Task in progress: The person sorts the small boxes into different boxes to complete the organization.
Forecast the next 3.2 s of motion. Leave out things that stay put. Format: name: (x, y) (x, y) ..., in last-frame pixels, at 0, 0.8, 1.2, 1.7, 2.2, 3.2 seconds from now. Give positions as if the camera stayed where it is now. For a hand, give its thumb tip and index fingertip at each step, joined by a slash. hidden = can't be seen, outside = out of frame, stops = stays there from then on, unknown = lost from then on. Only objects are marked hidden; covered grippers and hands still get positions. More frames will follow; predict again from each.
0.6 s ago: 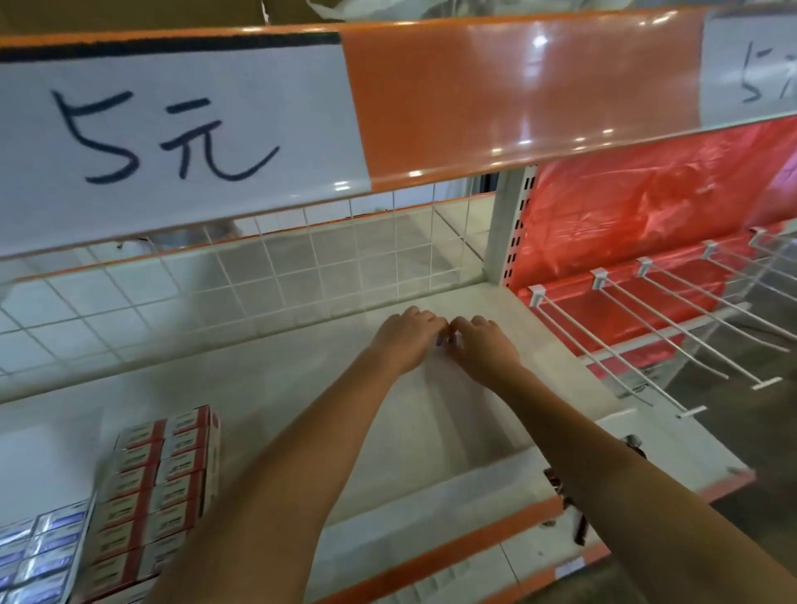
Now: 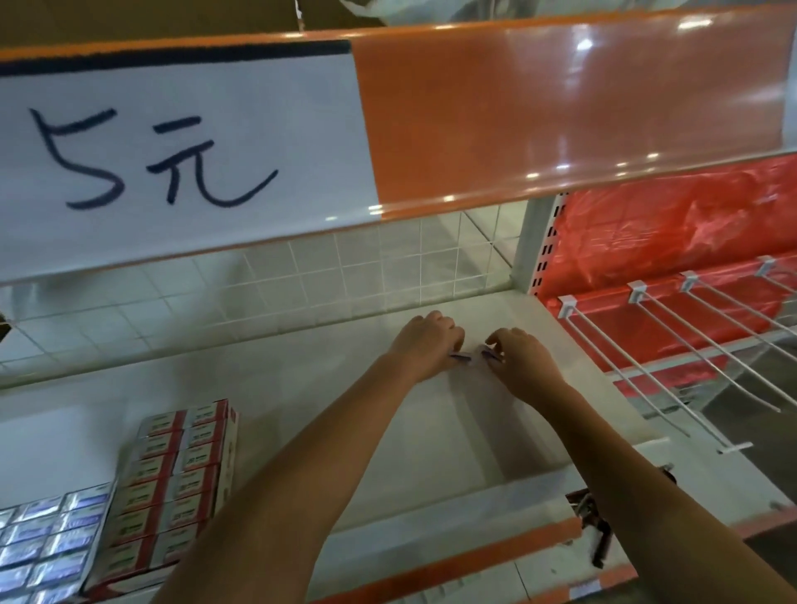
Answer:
small blue and white eraser box: (460, 356) (135, 486) outside (12, 603) outside outside
small blue and white eraser box: (492, 354) (190, 458) (40, 573) (41, 595) (31, 603) (42, 600)
left hand: (467, 355)/(456, 341) (149, 481)/(150, 453) outside/(3, 566) outside outside outside
right hand: (483, 352)/(486, 340) (175, 463)/(173, 441) (11, 576)/(28, 545) (14, 588)/(18, 568) (13, 599)/(27, 573) outside

